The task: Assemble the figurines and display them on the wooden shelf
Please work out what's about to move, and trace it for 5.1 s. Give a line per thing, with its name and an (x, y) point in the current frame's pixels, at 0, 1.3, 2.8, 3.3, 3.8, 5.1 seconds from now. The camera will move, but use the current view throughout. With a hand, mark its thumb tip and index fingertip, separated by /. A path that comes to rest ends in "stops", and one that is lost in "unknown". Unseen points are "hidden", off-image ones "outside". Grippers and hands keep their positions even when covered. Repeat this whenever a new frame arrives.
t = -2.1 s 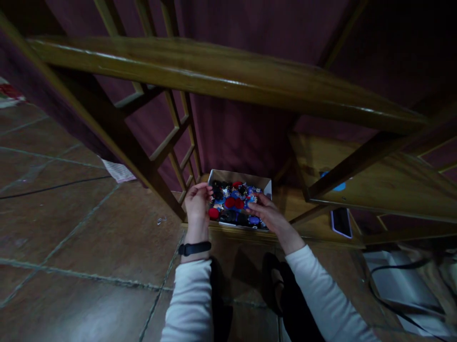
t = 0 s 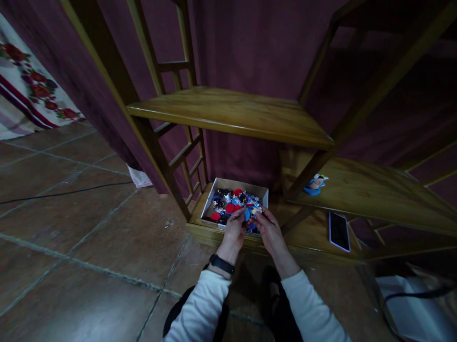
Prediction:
small white and blue figurine: (256, 211) (252, 207) (246, 208) (248, 208) (246, 210) (257, 232)
round blue figurine base: (247, 215) (246, 212) (244, 214) (246, 213) (245, 216) (256, 240)
left hand: (247, 213)/(246, 210) (244, 207)/(250, 208) (241, 209)/(245, 209) (242, 209)/(243, 209) (243, 213)/(241, 212) (252, 234)/(251, 233)
right hand: (258, 214)/(258, 207) (255, 211)/(251, 204) (249, 213)/(249, 202) (252, 210)/(250, 208) (248, 213)/(246, 208) (266, 237)/(261, 230)

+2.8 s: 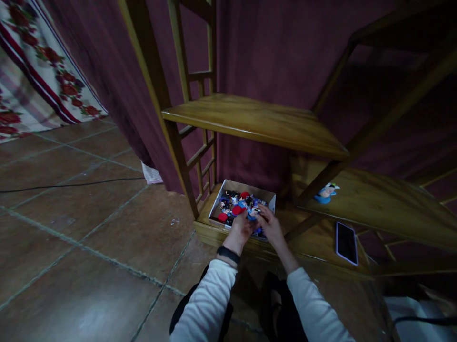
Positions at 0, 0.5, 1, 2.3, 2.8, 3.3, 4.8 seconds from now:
small white and blue figurine: (254, 211) (256, 211) (254, 213) (265, 235) (269, 266) stops
round blue figurine base: (251, 217) (254, 215) (252, 218) (264, 242) (269, 274) (267, 276) (266, 272)
left hand: (249, 211)/(252, 211) (250, 211)/(251, 211) (251, 215)/(249, 214) (260, 236)/(258, 235) (266, 269)/(264, 267) (268, 271)/(264, 269) (264, 266)/(263, 267)
right hand: (257, 215)/(258, 205) (260, 213)/(257, 210) (256, 216)/(253, 210) (273, 240)/(269, 233) (280, 274)/(273, 267) (276, 274)/(270, 268) (273, 273)/(269, 263)

